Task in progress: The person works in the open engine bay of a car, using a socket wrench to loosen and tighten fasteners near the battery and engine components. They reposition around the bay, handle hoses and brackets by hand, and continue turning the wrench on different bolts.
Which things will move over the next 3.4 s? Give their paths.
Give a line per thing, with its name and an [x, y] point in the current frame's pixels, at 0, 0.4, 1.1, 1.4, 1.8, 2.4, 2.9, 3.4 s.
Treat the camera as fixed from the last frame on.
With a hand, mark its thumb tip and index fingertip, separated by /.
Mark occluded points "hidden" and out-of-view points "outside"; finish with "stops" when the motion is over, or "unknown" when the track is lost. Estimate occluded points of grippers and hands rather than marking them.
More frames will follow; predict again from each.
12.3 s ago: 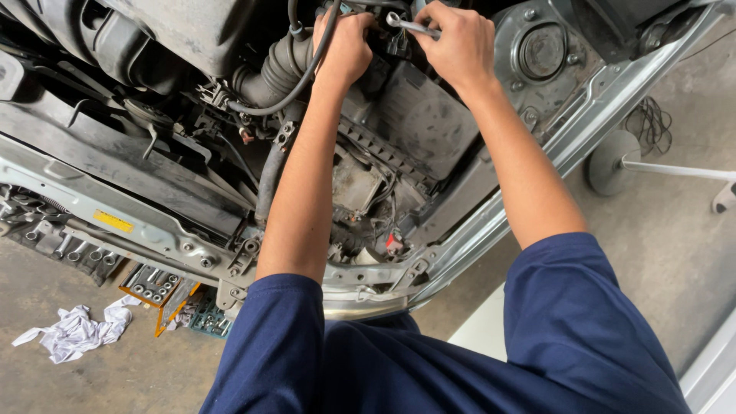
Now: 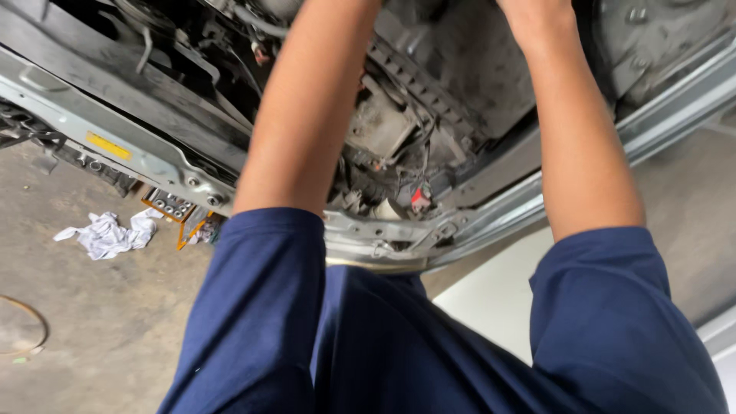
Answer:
small silver wrench: hidden [464, 81] [301, 93] [320, 86] [319, 92] [311, 88] [307, 87] hidden

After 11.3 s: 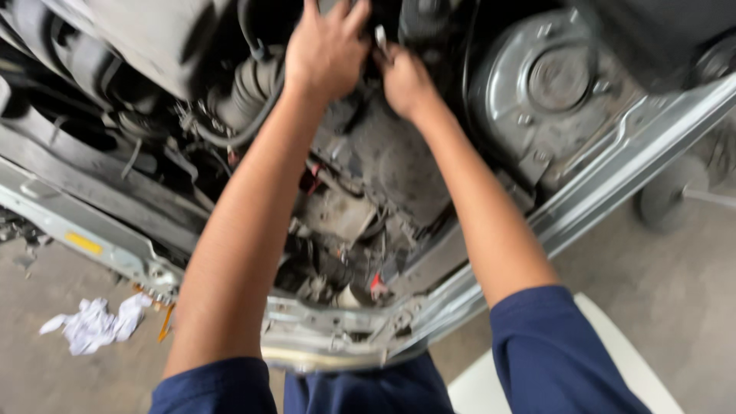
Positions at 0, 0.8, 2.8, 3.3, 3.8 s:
small silver wrench: [382, 41] [384, 13] hidden hidden [331, 195]
left hand: [363, 46]/[365, 31] [370, 15]/[364, 11] [246, 363]/[245, 352] [243, 373]/[246, 362] [169, 309]/[169, 300]
right hand: [365, 36]/[363, 39] [366, 9]/[369, 10] unknown

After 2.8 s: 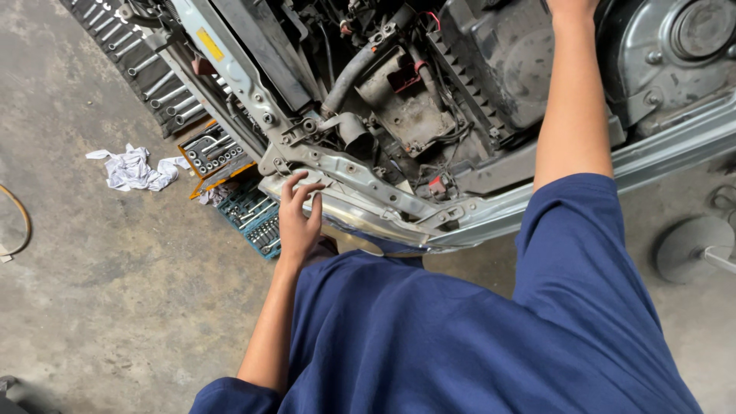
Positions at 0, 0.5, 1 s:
left hand: [319, 196]/[322, 185] [314, 203]/[319, 194] [270, 128]/[273, 120]

